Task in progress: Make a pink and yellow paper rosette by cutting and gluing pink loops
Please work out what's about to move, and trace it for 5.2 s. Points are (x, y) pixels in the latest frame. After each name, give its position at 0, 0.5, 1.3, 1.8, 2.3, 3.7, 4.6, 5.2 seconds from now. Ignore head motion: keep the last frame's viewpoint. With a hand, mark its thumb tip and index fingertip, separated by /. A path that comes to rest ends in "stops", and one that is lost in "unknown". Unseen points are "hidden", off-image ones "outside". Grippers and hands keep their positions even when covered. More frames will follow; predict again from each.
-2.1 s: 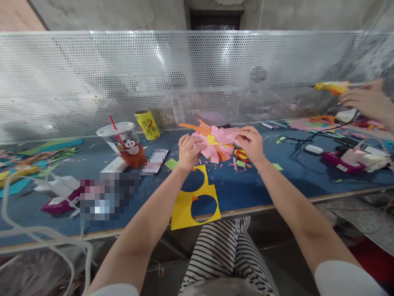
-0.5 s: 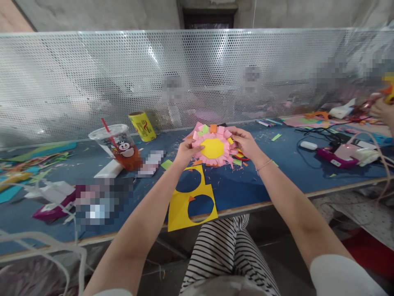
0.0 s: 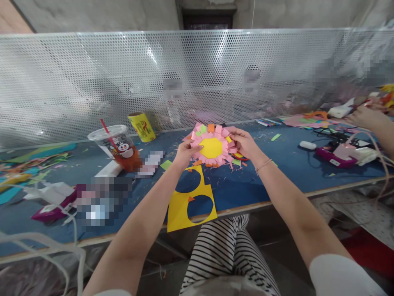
pink and yellow paper rosette with orange tails: (212, 146) (211, 146) (208, 144) (206, 140) (205, 140) (210, 145) (205, 143) (204, 171)

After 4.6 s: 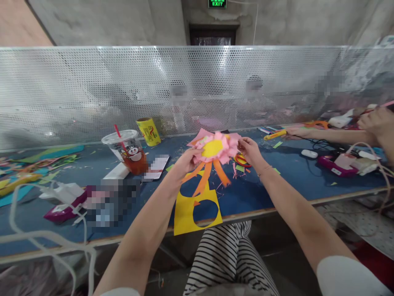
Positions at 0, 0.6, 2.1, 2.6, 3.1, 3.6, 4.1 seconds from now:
pink and yellow paper rosette with orange tails: (212, 149) (211, 175) stops
right hand: (240, 141)/(240, 141) (233, 148)/(235, 145) (223, 168)/(224, 162) (226, 157)/(224, 155) (235, 150)/(237, 150) (237, 156)/(234, 152) (235, 153)/(234, 150)

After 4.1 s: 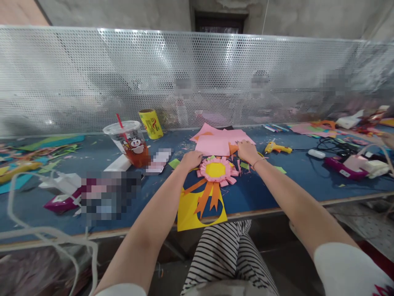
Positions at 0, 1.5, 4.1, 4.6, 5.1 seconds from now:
pink paper sheet: (213, 146) (214, 145) (213, 137) (216, 140) (217, 140)
red and yellow scissors: hidden (243, 153) (247, 144) (247, 145) hidden
left hand: (202, 157)/(204, 156) (203, 154)/(199, 151) (201, 143)/(200, 143) (204, 144)/(203, 146) (206, 145)/(203, 145)
right hand: (239, 150)/(238, 146) (243, 151)/(247, 147) (236, 138)/(233, 140) (237, 135)/(231, 138) unknown

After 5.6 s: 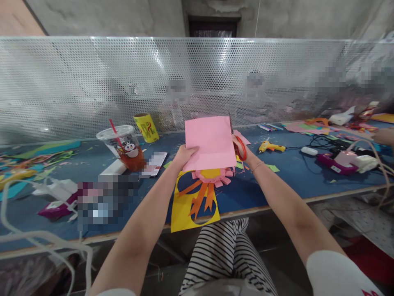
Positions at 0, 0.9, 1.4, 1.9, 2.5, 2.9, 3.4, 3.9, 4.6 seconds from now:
pink paper sheet: (209, 143) (213, 145) (214, 147) (212, 149) (187, 146) (192, 148) stops
red and yellow scissors: hidden (241, 143) (245, 144) (243, 144) (240, 150) (247, 154) stops
left hand: (200, 148)/(198, 148) (203, 149)/(201, 151) (204, 151)/(201, 151) (203, 151)/(200, 151) (190, 149)/(188, 151) (194, 153)/(194, 157) (199, 158)/(199, 161) (200, 158)/(199, 161) (202, 153)/(203, 148)

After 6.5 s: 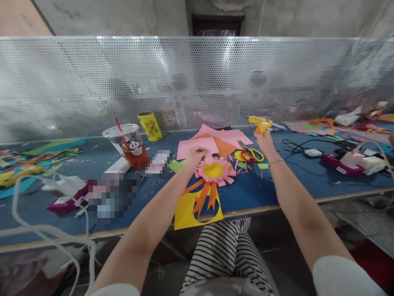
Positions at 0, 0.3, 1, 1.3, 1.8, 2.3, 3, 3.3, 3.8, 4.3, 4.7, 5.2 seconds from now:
yellow hot glue gun: (261, 123) (238, 131) (228, 135) (229, 135) (231, 133) (267, 142) (267, 148) stops
small pink paper strip: (209, 155) (209, 155) (211, 154) (211, 154) (211, 154) (212, 154) (213, 155) (212, 154) (214, 151) (216, 150) stops
left hand: (210, 150)/(207, 152) (210, 151)/(208, 152) (211, 153)/(209, 153) (211, 151)/(208, 153) (210, 150)/(207, 152) (212, 151)/(209, 150) (213, 151)/(210, 150) (212, 149)/(208, 150) (212, 152)/(210, 150) (215, 154)/(214, 151) stops
right hand: (253, 134)/(258, 131) (237, 140)/(245, 134) (233, 144)/(237, 137) (234, 143)/(238, 137) (236, 142)/(240, 137) (265, 145)/(271, 139) (217, 163)/(214, 161) (214, 160)/(213, 160) (217, 152)/(217, 151) (219, 149)/(221, 150) stops

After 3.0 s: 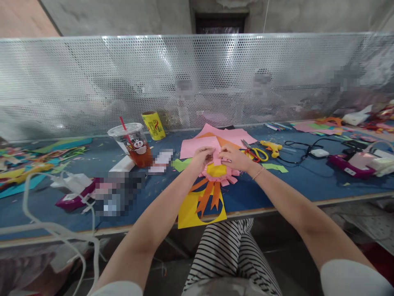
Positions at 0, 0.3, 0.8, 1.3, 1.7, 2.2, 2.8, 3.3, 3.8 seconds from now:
left hand: (216, 150)/(213, 150) (216, 148)/(212, 149) (215, 151)/(213, 149) (219, 153)/(218, 151) (219, 152)/(218, 151) (220, 153)/(219, 150) (218, 148)/(216, 149) (222, 152)/(217, 153) (224, 152)/(219, 154)
right hand: (221, 162)/(217, 160) (218, 160)/(216, 160) (220, 151)/(221, 150) (223, 148)/(225, 150) (223, 148)/(225, 149) (223, 147)/(226, 148) (223, 147)/(226, 144) (223, 148)/(226, 142) (224, 148)/(226, 141)

